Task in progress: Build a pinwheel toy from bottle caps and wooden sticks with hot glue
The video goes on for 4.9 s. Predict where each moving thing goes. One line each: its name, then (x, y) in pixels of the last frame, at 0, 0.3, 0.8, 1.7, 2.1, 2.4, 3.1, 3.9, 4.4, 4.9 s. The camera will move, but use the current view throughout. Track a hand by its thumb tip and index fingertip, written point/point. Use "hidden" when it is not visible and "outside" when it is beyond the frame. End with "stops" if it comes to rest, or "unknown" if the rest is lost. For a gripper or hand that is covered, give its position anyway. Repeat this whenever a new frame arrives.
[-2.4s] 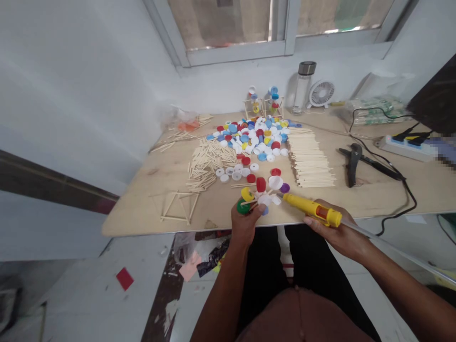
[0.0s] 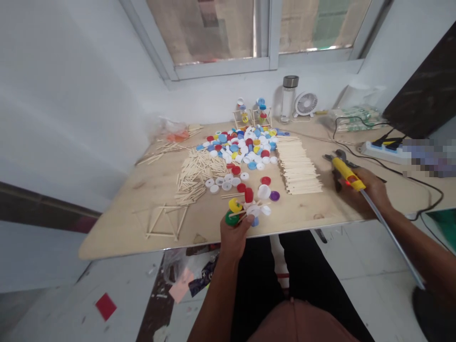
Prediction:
purple bottle cap: (275, 196) (275, 196) (275, 196) (276, 197) (271, 198) (268, 201) stops
right hand: (340, 181)/(347, 180) (350, 171)/(351, 169) (358, 170)/(359, 163) (276, 201)/(276, 197) (274, 204)/(267, 196) (270, 207)/(265, 204) (269, 210)/(269, 208) (270, 209)/(269, 207) (270, 209)/(270, 207) (276, 207)/(271, 189)

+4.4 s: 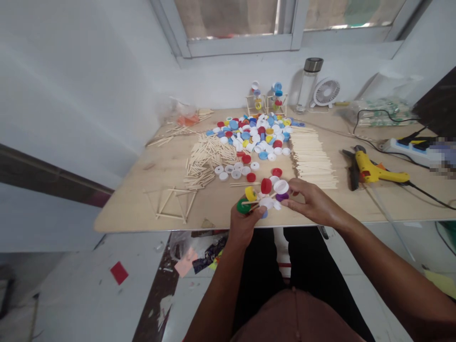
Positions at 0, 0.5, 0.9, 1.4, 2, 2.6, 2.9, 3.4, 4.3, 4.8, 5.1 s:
bottle cap pinwheel: (265, 200) (262, 200) (257, 197) (259, 197) (262, 198) (261, 197) (252, 198) (243, 199) (236, 200) (231, 202) (226, 206)
purple bottle cap: (282, 196) (281, 195) (276, 191) (279, 191) (281, 192) (279, 191) (271, 190) (260, 188) (252, 189) (248, 191) (242, 193)
left hand: (264, 208)/(261, 203) (263, 206)/(259, 200) (259, 203)/(251, 197) (262, 205)/(257, 197) (267, 207)/(260, 196) (264, 205)/(259, 197) (254, 205)/(247, 199) (244, 207)/(237, 202) (235, 206)/(231, 201) (230, 209)/(228, 204) (222, 210)/(221, 206)
right hand: (282, 201)/(282, 200) (289, 200)/(284, 181) (289, 204)/(285, 191) (292, 207)/(285, 199) (291, 205)/(285, 201) (291, 207)/(284, 202) (291, 208)/(283, 203) (289, 209)/(283, 205) (289, 209)/(283, 205) (283, 203)/(276, 200) (261, 187)/(261, 189)

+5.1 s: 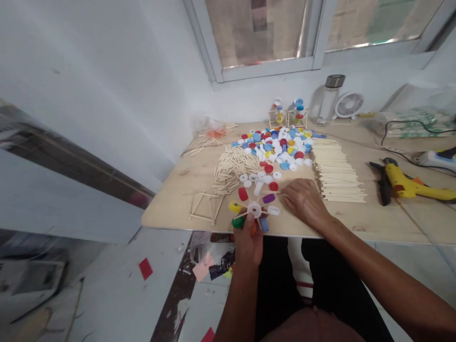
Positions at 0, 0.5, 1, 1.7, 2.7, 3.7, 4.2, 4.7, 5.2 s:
purple bottle cap: (269, 199) (261, 200) (259, 199) (257, 194) stops
wooden stick: hidden (270, 193) (271, 193) (286, 205) (287, 206) (289, 209) (296, 203) (294, 224) (298, 219)
wooden stick: hidden (269, 196) (270, 196) (285, 207) (290, 210) stops
left hand: (251, 214)/(248, 210) (244, 215)/(245, 212) (249, 219)/(247, 213) (248, 215)/(247, 211) (229, 237)/(219, 224) (283, 249)/(282, 243) (290, 241)/(288, 234) (304, 227)/(305, 225) (301, 222)/(301, 233)
right hand: (284, 195)/(283, 197) (283, 193)/(285, 196) (283, 197)/(284, 196) (300, 214)/(300, 214) (302, 215)/(302, 215) (303, 216)/(305, 219) (309, 214)/(311, 215) (310, 237)/(310, 241) (339, 228)/(335, 228)

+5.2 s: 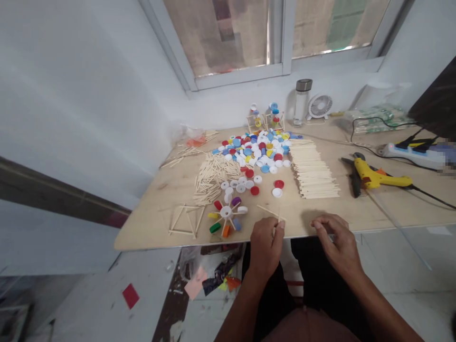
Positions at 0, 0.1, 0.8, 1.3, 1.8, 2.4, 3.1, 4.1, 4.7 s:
wooden stick: (278, 221) (280, 216) (279, 199) (276, 215) (275, 221) (279, 230) (295, 243) (303, 255) (297, 249)
wooden stick: (269, 212) (269, 210) (275, 200) stops
left hand: (280, 224)/(281, 236) (281, 219)/(282, 232) (281, 206)/(284, 215) (278, 215)/(288, 219) (276, 219)/(286, 228) (278, 231)/(291, 243) (293, 248)/(304, 272) (305, 267)/(312, 285) (292, 267)/(313, 287)
right hand: (316, 225)/(314, 226) (317, 225)/(315, 225) (314, 226)/(313, 225) (314, 227)/(312, 226) (314, 227)/(313, 226) (309, 234)/(305, 234) (294, 244)/(283, 243) (306, 232)/(298, 243) (298, 240)/(288, 241)

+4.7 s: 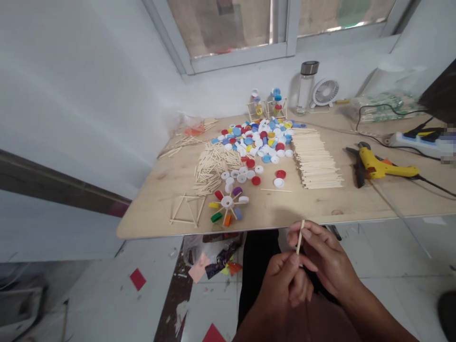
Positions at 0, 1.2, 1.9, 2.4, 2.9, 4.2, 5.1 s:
wooden stick: (300, 238) (304, 240) (306, 241) (299, 240) (300, 238) (301, 170) (299, 159)
left hand: (294, 255)/(314, 274) (303, 258)/(316, 279) (300, 257)/(310, 278) (293, 254)/(307, 275) (300, 252)/(312, 271) (299, 181)/(300, 179) (304, 170)/(305, 169)
right hand: (301, 230)/(291, 231) (302, 226)/(297, 236) (304, 226)/(303, 252) (302, 227)/(295, 228) (303, 230)/(302, 243) (304, 211)/(302, 218) (303, 215)/(301, 219)

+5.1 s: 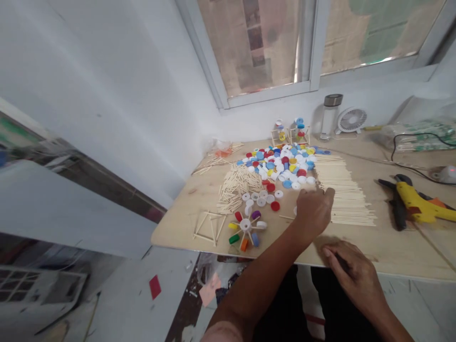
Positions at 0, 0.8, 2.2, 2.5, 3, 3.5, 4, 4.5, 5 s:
wooden stick: hidden hidden hidden (223, 149) (282, 240) (295, 274) (306, 284) (309, 304) (287, 286)
left hand: (327, 201)/(328, 199) (255, 218)/(261, 221) (226, 162)/(226, 164) (221, 148)/(220, 149) (273, 231)/(272, 237) (295, 266)/(290, 274) (307, 289)/(316, 295) (309, 310)/(322, 311) (284, 280)/(286, 283)

